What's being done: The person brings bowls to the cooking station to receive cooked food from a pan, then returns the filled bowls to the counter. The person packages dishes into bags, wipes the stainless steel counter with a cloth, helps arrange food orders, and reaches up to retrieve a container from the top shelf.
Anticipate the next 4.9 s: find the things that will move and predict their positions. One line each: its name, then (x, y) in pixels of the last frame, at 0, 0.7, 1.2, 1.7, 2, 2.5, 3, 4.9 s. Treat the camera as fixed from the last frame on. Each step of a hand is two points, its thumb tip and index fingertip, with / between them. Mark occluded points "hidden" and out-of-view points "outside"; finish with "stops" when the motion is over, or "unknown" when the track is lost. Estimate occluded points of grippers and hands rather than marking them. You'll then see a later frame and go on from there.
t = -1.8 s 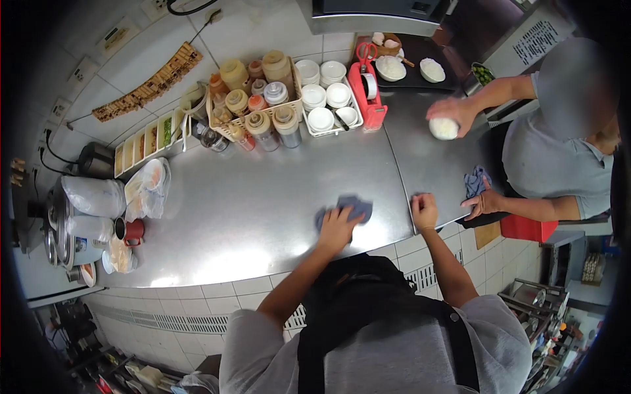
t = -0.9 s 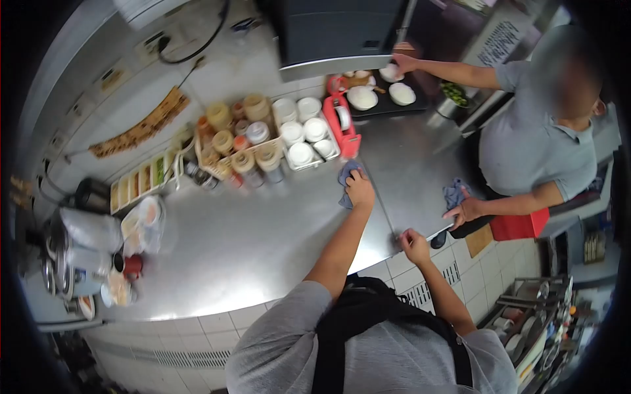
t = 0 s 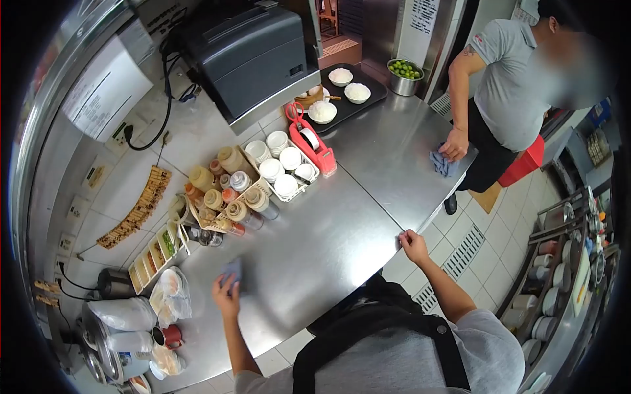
plain blue cloth: (232, 272) (201, 282) stops
patterned blue cloth: (443, 162) (442, 146) (370, 154) (395, 282) (265, 295) (254, 287) stops
left hand: (237, 285)/(233, 275) (290, 292)/(289, 287) (314, 301)/(312, 296) (315, 321)/(315, 317) (315, 389)/(306, 377) outside outside unknown
right hand: (401, 237)/(404, 240) (432, 147)/(441, 138) (382, 161)/(371, 158) (399, 287)/(395, 292) (267, 314)/(251, 309) (217, 297)/(209, 281) (239, 341)/(235, 334) unknown

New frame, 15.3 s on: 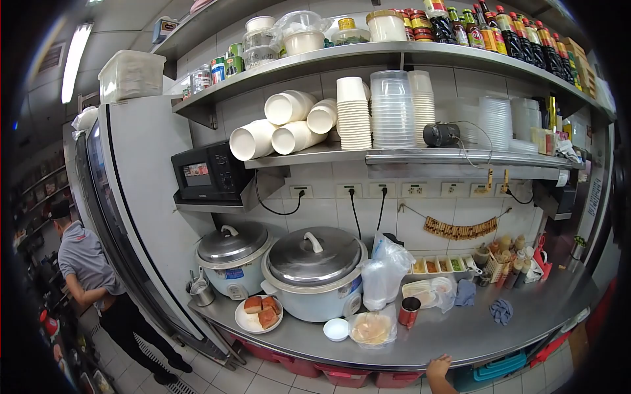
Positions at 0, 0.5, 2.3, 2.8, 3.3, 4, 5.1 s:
clear lidded container of greens: (350, 37) (350, 37) hidden hidden (295, 73) (425, 216) (454, 204)

